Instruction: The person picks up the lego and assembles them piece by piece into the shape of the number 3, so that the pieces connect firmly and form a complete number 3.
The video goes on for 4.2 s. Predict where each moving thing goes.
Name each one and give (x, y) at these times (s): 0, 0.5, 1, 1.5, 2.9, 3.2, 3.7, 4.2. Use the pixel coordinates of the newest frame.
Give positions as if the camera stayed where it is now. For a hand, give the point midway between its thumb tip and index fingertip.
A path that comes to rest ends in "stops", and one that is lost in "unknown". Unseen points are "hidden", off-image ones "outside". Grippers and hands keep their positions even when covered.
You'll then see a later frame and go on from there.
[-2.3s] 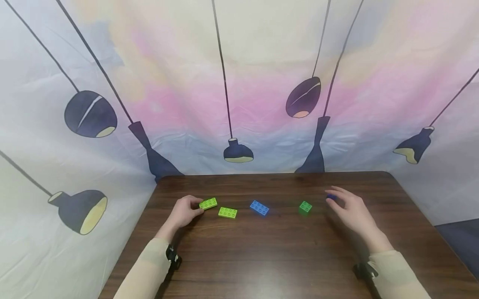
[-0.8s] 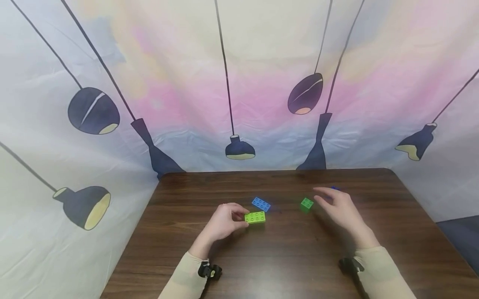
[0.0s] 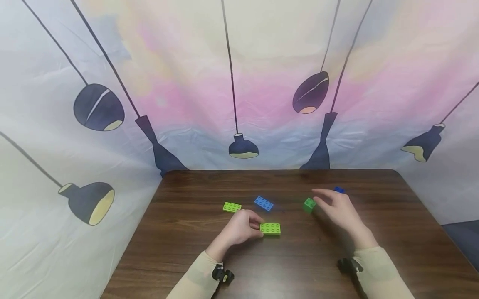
right hand: (309, 195) (309, 194) (307, 197) (306, 198) (306, 206) stops

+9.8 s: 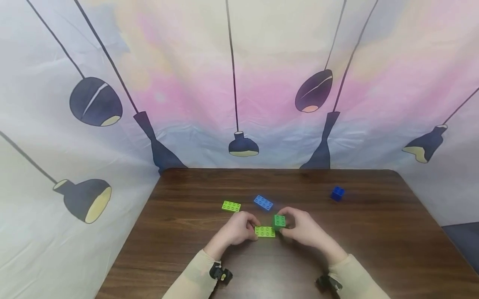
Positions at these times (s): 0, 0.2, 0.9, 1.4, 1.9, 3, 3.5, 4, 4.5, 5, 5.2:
green 2x2 lego brick: (280, 222) (275, 226) (271, 229) stops
right hand: (273, 225) (269, 228) (265, 231) (265, 232) (265, 231) (267, 225) (267, 227) stops

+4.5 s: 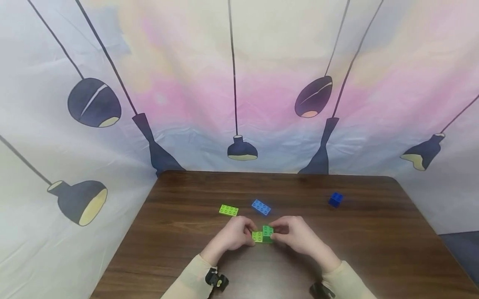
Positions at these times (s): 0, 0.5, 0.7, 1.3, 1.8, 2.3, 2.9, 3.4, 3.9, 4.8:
right hand: (264, 233) (263, 234) (264, 234) (264, 233) (265, 234) (265, 235) (265, 234) (266, 235) (265, 234) (263, 211)

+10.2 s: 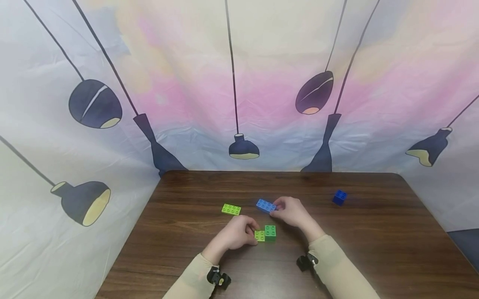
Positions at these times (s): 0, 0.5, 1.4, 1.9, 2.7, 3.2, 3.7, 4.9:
light blue 2x4 lego brick: (266, 206) (266, 205) (271, 210) (270, 216) (266, 222) (265, 226) stops
right hand: (267, 210) (267, 210) (272, 215) (273, 219) (270, 225) (268, 228) stops

